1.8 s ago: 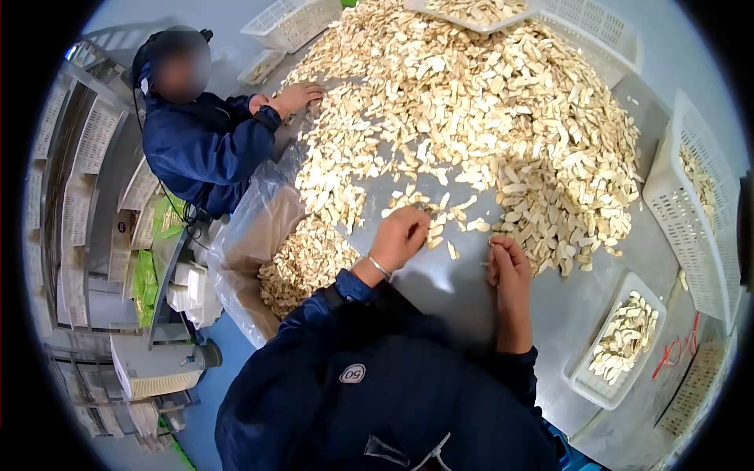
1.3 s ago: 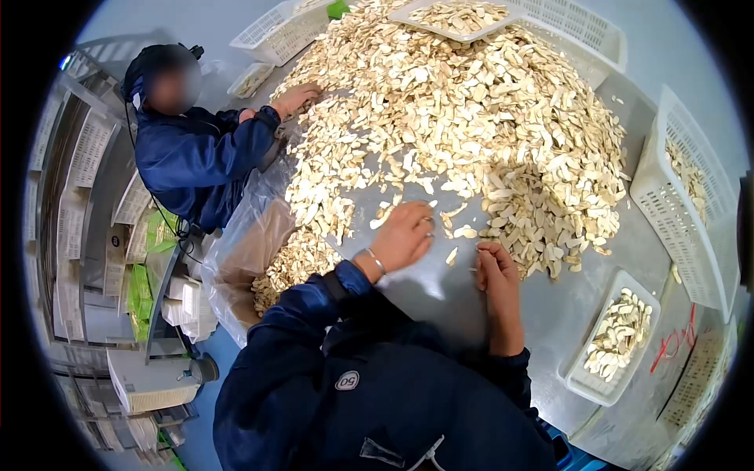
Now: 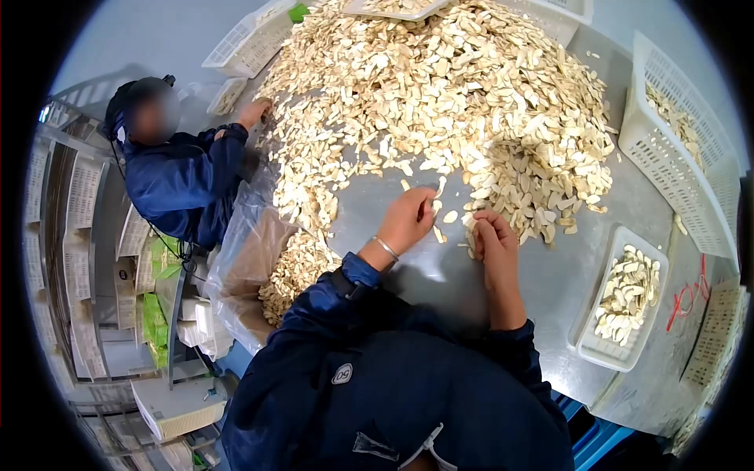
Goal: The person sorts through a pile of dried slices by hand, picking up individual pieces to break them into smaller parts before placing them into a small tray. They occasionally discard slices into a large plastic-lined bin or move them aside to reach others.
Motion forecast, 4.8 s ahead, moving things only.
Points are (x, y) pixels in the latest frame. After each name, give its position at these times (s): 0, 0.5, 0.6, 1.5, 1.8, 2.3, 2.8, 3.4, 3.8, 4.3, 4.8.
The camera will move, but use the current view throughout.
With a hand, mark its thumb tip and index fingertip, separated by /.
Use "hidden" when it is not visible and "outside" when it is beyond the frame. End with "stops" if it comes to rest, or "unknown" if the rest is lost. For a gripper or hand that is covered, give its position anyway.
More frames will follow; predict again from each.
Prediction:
pale dried slice: hidden hidden hidden hidden hidden (461, 198) (469, 211) (470, 216) (468, 221) (509, 234) hidden
left hand: (431, 211)/(433, 198) (435, 209)/(435, 202) (426, 200)/(429, 194) (477, 228)/(474, 218) (440, 219)/(439, 213) (453, 205)/(458, 197) (461, 220)/(466, 208) (463, 230)/(465, 222) (460, 228)/(459, 214) (437, 222)/(434, 215) (436, 243)/(433, 237)
right hand: (481, 220)/(475, 216) (480, 221)/(475, 219) (480, 221)/(474, 219) (545, 214)/(541, 208) (532, 213)/(528, 207) (513, 213)/(507, 210) (472, 225)/(470, 220) (470, 228)/(464, 226) (475, 227)/(467, 222) (519, 214)/(510, 222) (509, 216)/(501, 212)

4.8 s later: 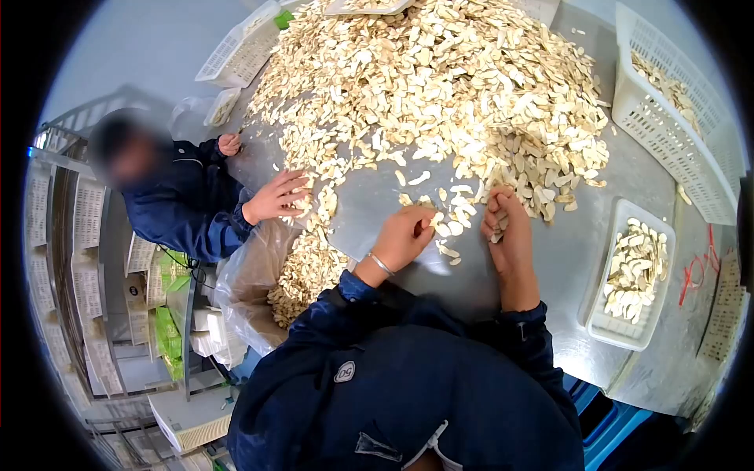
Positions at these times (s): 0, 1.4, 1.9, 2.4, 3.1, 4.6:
left hand: (433, 229)/(429, 223) (417, 216)/(417, 203) (425, 214)/(425, 203) (453, 223)/(453, 210) (448, 209)/(449, 203) (363, 162)/(363, 157)
right hand: (502, 195)/(494, 191) (489, 196)/(479, 199) (487, 199)/(479, 199) (496, 197)/(488, 196) (475, 203)/(469, 203) (527, 193)/(538, 181)

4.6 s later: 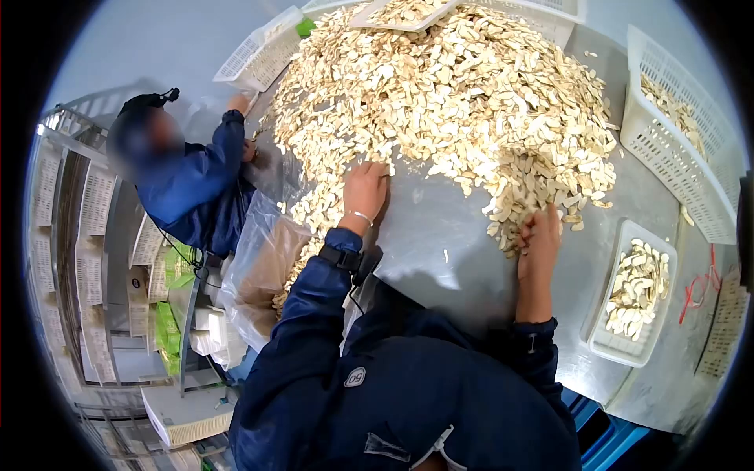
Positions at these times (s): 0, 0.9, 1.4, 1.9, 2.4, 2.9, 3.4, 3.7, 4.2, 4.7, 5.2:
left hand: (381, 175)/(381, 170) (440, 208)/(442, 196) (476, 227)/(483, 214) (441, 216)/(443, 211) (475, 225)/(476, 220) (475, 244)/(475, 232) (463, 232)/(466, 225) (445, 214)/(446, 211) (439, 208)/(439, 204) (436, 211)/(438, 203) (426, 218)/(426, 216)
right hand: (537, 212)/(547, 200) (500, 216)/(493, 210) (479, 225)/(478, 218) (505, 212)/(500, 210) (512, 214)/(506, 208) (518, 210)/(514, 203) (493, 223)/(490, 216) (505, 217)/(498, 217) (496, 217)/(491, 214) (479, 226)/(475, 221) (478, 226)/(474, 227)

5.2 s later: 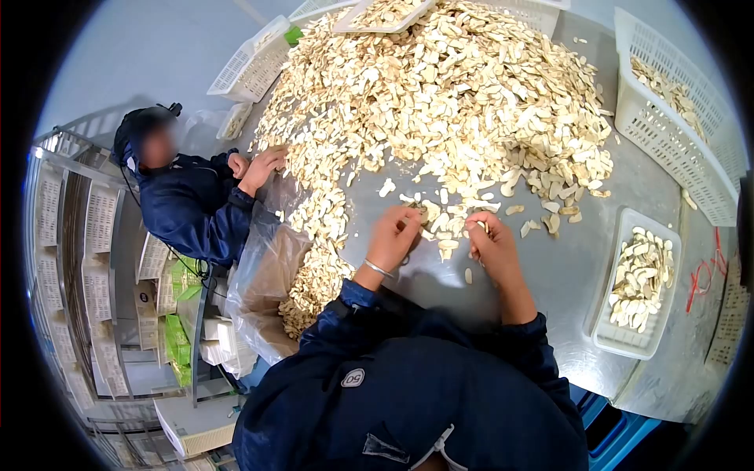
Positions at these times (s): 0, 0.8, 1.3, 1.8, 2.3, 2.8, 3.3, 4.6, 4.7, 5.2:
handful of dried slices: (482, 228) (481, 228) (480, 228) (473, 232) (474, 235) (491, 229) (483, 234) (497, 238) (495, 238) (477, 249)
left hand: (418, 219)/(418, 217) (423, 211)/(422, 196) (428, 202)/(429, 196) (445, 217)/(449, 211) (437, 221)/(443, 213) (373, 208)/(374, 203) (401, 225)/(402, 215) (387, 200)/(389, 194) (387, 199)/(387, 192) (402, 202)/(401, 194)
right hand: (470, 224)/(467, 225) (470, 222)/(466, 220) (469, 223)/(465, 221) (462, 232)/(461, 228) (459, 232)/(458, 217) (479, 219)/(477, 211) (478, 219)/(475, 214) (500, 208)/(492, 205) (498, 209)/(490, 206) (474, 221)/(465, 217)

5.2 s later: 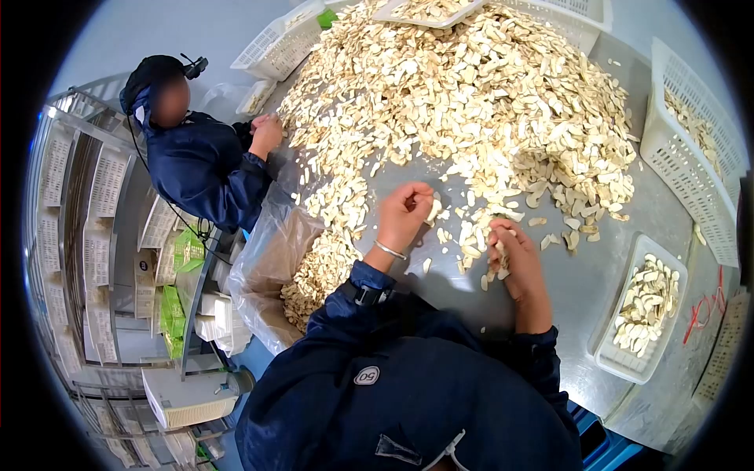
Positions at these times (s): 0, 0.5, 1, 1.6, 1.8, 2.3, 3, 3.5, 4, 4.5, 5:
handful of dried slices: (501, 257) (488, 260) (661, 305) hidden hidden hidden hidden hidden hidden hidden hidden
left hand: (430, 200)/(429, 191) (449, 204)/(451, 198) (442, 227)/(445, 222) (490, 351)/(494, 346) (483, 326)/(487, 321) (448, 239)/(454, 234) (466, 225)/(468, 213) (439, 212)/(447, 202) (480, 225)/(487, 218) (483, 199)/(486, 186) (478, 210)/(479, 196)
right hand: (501, 228)/(492, 224) (498, 226)/(473, 234) (686, 305)/(679, 279) (554, 246)/(557, 235) (529, 246)/(533, 236) (486, 256)/(488, 243) (494, 238)/(499, 234) (511, 228)/(519, 215) (500, 240)/(503, 236) (505, 234)/(509, 227) (506, 232)/(507, 226)

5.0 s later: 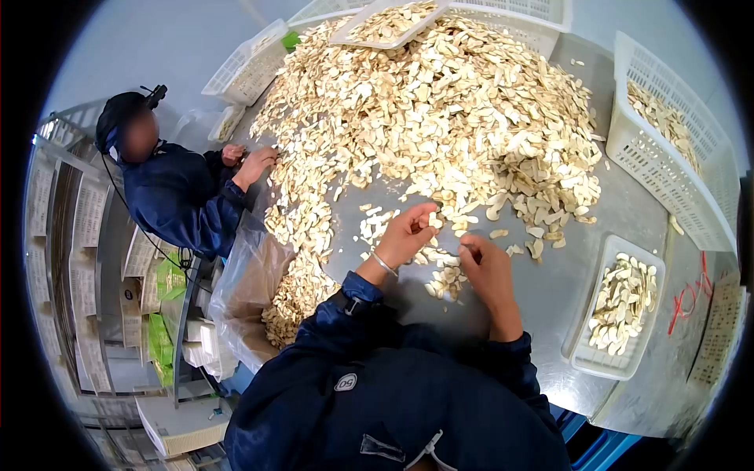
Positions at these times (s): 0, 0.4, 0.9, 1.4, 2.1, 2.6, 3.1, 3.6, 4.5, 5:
narrow dried slice: hidden (442, 217) (449, 228) (450, 247) (456, 252) hidden hidden hidden hidden hidden
left hand: (436, 229)/(437, 214) (446, 222)/(440, 213) (443, 230)/(446, 225) (447, 243)/(450, 242) (449, 248)/(457, 245) (446, 218)/(444, 208) (442, 217)/(444, 205) (453, 220)/(450, 209) (462, 234)/(467, 217) (481, 252)/(487, 236)
right hand: (464, 248)/(466, 242) (463, 249)/(464, 243) (460, 250)/(460, 238) (457, 249)/(453, 243) (459, 246)/(453, 240) (500, 230)/(491, 231) (487, 233)/(482, 230) (484, 235)/(481, 230) (505, 230)/(501, 227) (518, 228)/(515, 226)

